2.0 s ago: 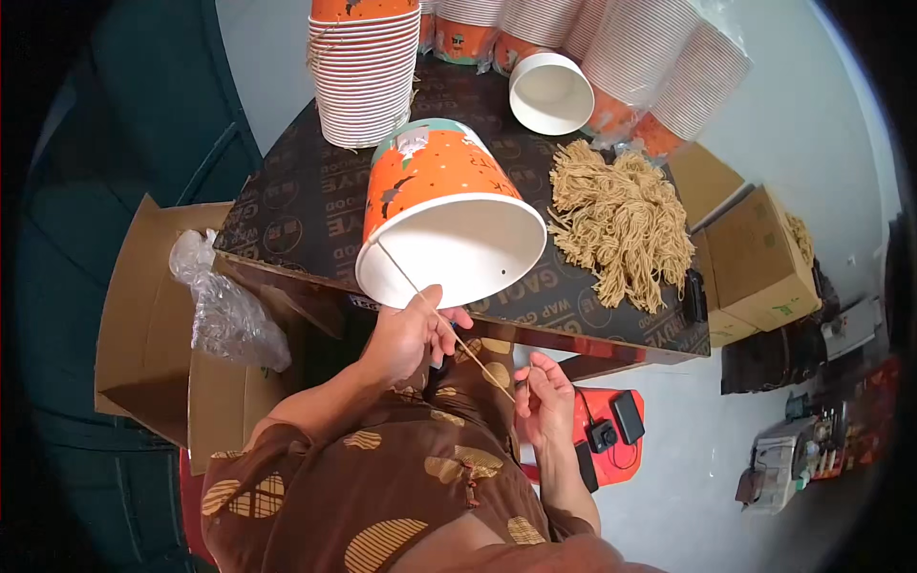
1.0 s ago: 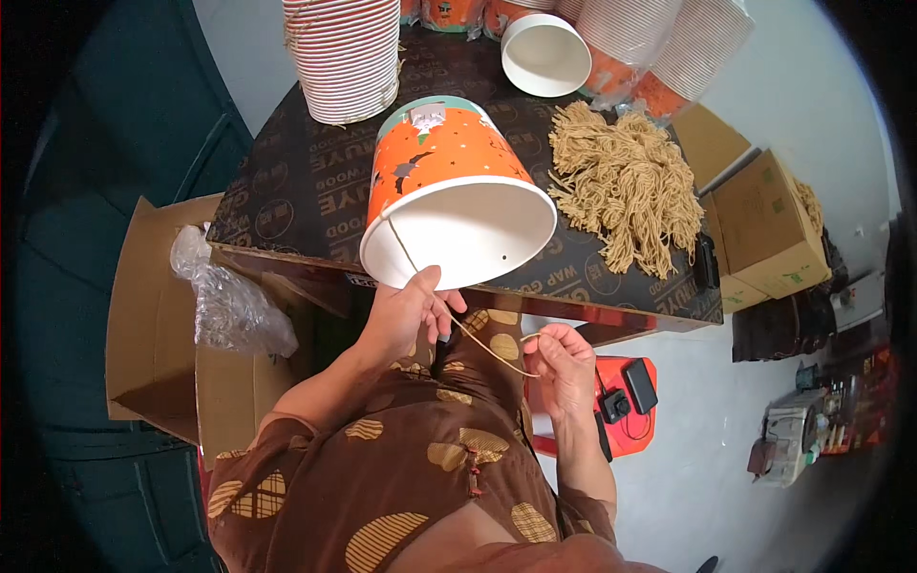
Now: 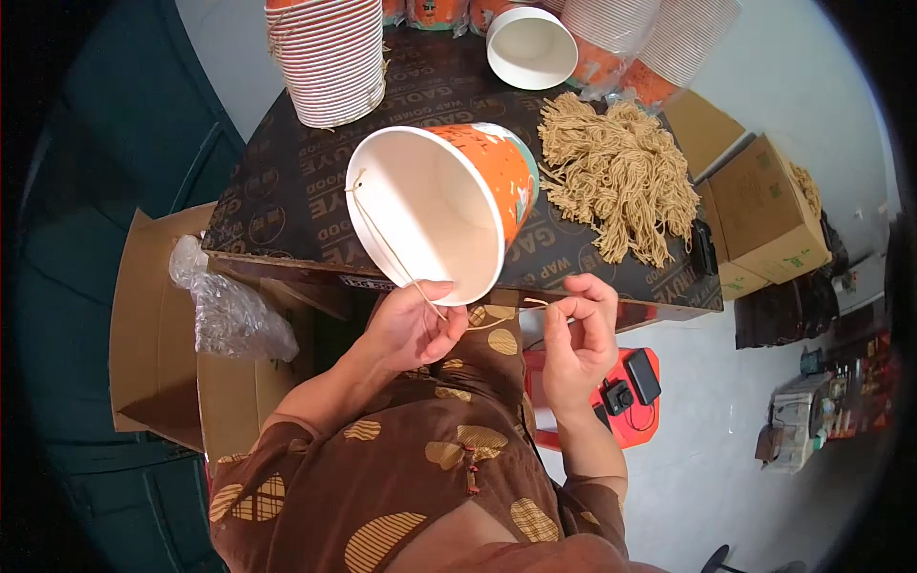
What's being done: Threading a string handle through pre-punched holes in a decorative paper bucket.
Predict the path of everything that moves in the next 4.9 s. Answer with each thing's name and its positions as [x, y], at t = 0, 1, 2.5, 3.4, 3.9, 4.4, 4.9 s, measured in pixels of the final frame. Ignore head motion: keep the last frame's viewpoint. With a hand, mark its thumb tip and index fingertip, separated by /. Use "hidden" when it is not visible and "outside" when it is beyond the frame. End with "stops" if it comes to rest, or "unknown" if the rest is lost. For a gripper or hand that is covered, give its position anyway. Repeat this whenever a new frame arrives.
orange printed paper bucket: [441, 208] [456, 215] [498, 219] [486, 213] [485, 210] [490, 212] [493, 209]
tan twine string: [431, 305] [437, 312] [470, 294] [471, 232] [465, 231] [471, 234] [468, 246]
left hand: [443, 281]/[468, 298] [449, 292]/[465, 319] [384, 280]/[387, 261] [477, 290]/[478, 283] [480, 282]/[482, 276] [471, 294]/[471, 288] [501, 298]/[494, 297]
right hand: [546, 309]/[554, 309] [529, 303]/[536, 308] [508, 296]/[508, 306] [505, 292]/[504, 303] [506, 291]/[503, 299] [506, 291]/[503, 299] [512, 287]/[506, 308]

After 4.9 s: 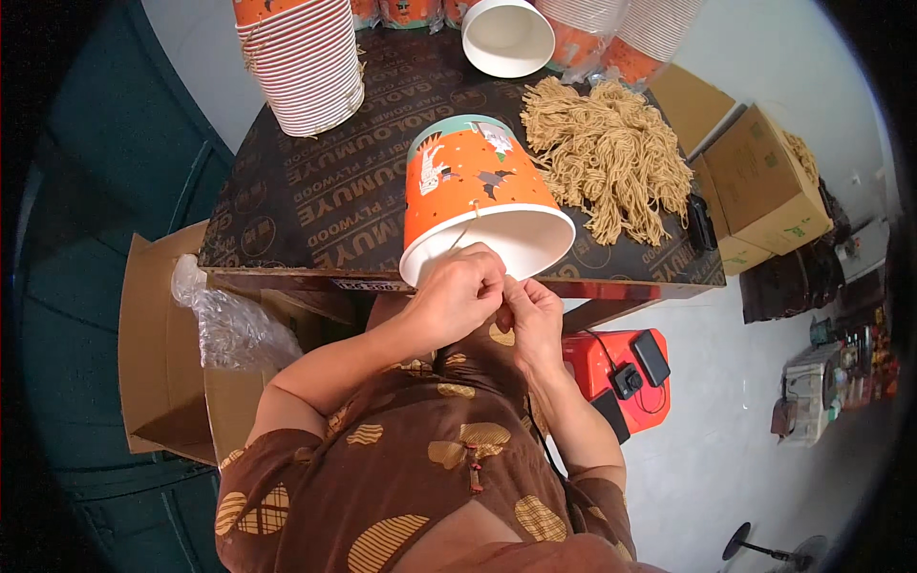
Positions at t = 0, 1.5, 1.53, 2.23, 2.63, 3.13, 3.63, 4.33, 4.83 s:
orange printed paper bucket: [480, 201] [491, 193] stops
tan twine string: [458, 239] [480, 214] [481, 214] [491, 220] [476, 224] [470, 223] stops
left hand: [495, 289]/[488, 288] [501, 260]/[499, 263] [501, 260]/[500, 262] [502, 269]/[503, 270] stops
right hand: [507, 277]/[502, 299] [519, 280]/[521, 273] [520, 280]/[521, 273] [524, 277]/[530, 276] [523, 269]/[526, 274] [523, 266]/[518, 270] [526, 282]/[526, 266] [522, 288]/[527, 282] [515, 281]/[520, 273]

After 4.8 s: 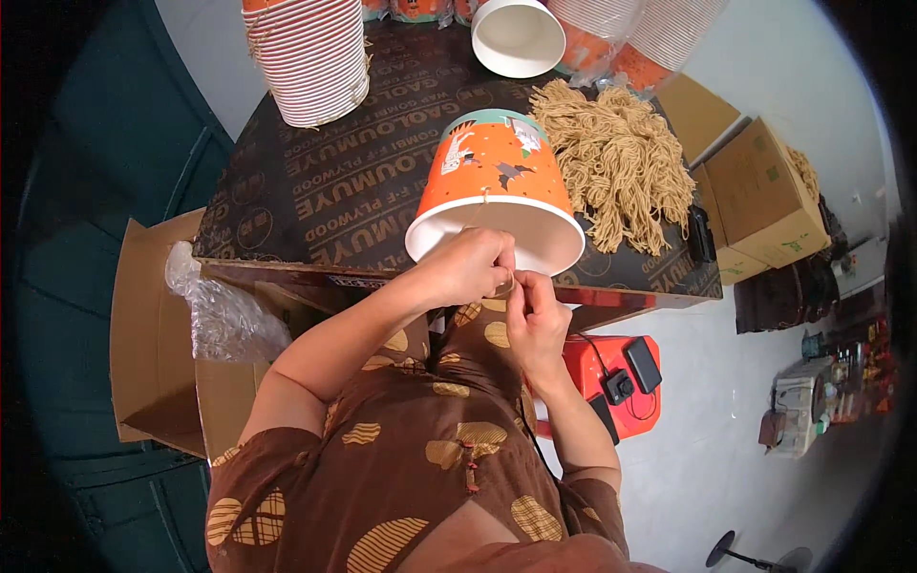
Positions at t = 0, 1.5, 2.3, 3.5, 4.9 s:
tan twine string: [471, 221] [466, 224] [459, 231] [453, 236] [440, 231]
right hand: [513, 284]/[519, 277] [518, 287]/[520, 273] [515, 289]/[517, 277] [510, 287]/[504, 270] [513, 305]/[514, 296]

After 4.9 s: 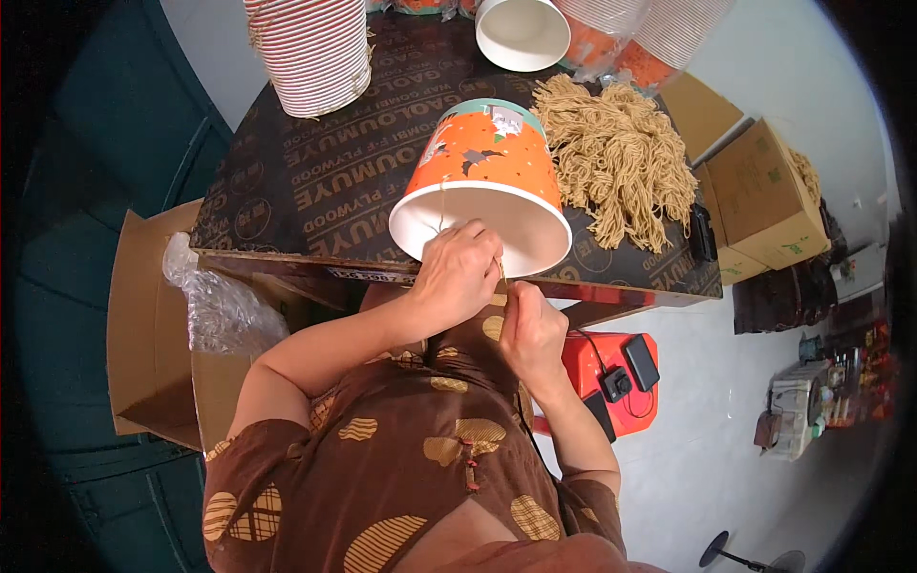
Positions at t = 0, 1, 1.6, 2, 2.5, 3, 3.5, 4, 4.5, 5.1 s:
orange printed paper bucket: [481, 189] [510, 193] [520, 192] stops
tan twine string: [440, 223] [511, 238] [445, 234] [487, 260] [497, 270] [505, 263] [493, 234] [510, 256] [505, 260] [522, 257]
left hand: [487, 258]/[489, 255] [504, 260]/[509, 258] [434, 294]/[460, 278] [439, 331]/[439, 328] [490, 315]/[493, 318] [523, 332]/[539, 314] [500, 288]/[502, 274] [479, 333]/[449, 327] [488, 286]/[498, 296] [517, 288]/[524, 276]

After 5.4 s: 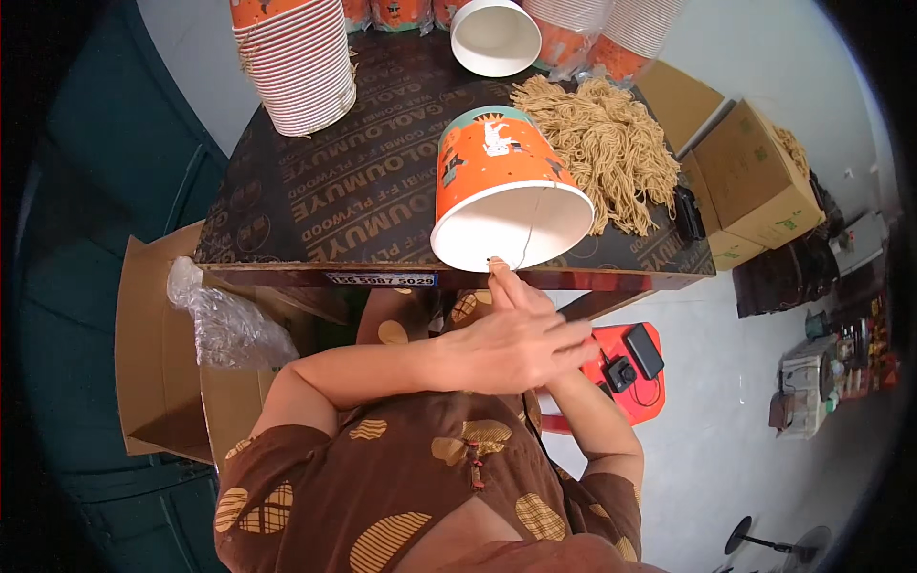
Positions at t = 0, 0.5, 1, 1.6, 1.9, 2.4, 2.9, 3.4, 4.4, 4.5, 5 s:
orange printed paper bucket: [507, 191] [506, 188] [504, 191] [521, 199] [525, 200] [523, 192] [517, 192] [518, 192] [511, 192] stops
left hand: [552, 356]/[582, 337] [490, 270]/[494, 260] [485, 260]/[483, 261] [481, 258]/[478, 259] [488, 261]/[487, 257] [496, 253]/[494, 253] stops
right hand: [490, 289]/[496, 261] [498, 292]/[499, 278] [502, 296]/[501, 282] [507, 297]/[502, 281] [511, 296]/[505, 279] [522, 287]/[511, 275] [514, 279]/[516, 269] [515, 268]/[518, 264] [517, 271]/[522, 244] [511, 273]/[518, 249] [506, 278]/[512, 270]

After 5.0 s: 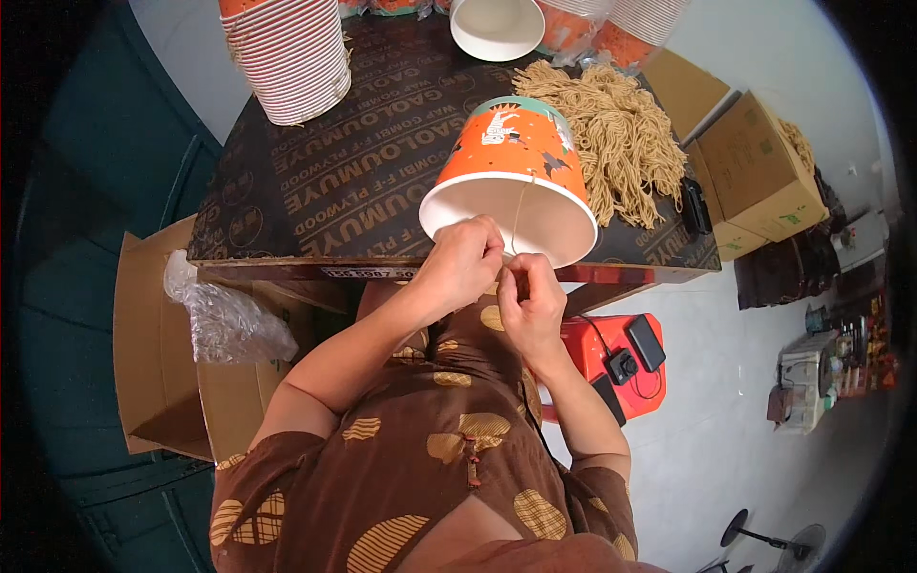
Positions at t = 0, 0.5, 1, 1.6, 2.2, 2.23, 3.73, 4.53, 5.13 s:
orange printed paper bucket: [509, 183] [513, 182] [513, 182] [513, 182] [519, 183] [519, 183] [491, 185] [490, 186] [449, 242]
tan twine string: [513, 242] [518, 242] [518, 243] [518, 243] [518, 243] [518, 243] [515, 252] [438, 280] [395, 342]
left hand: [494, 250]/[493, 252] [487, 253]/[495, 242] [489, 261]/[489, 258] [488, 261]/[489, 261] [485, 265]/[489, 255] [484, 266]/[489, 257] [475, 271]/[473, 246] [423, 265]/[403, 279] [364, 247]/[340, 143]
right hand: [506, 272]/[512, 264] [505, 265]/[512, 259] [506, 263]/[514, 259] [503, 269]/[507, 262] [507, 266]/[504, 262] [506, 266]/[504, 262] [515, 293]/[511, 285] [544, 289]/[570, 260] [520, 272]/[541, 235]

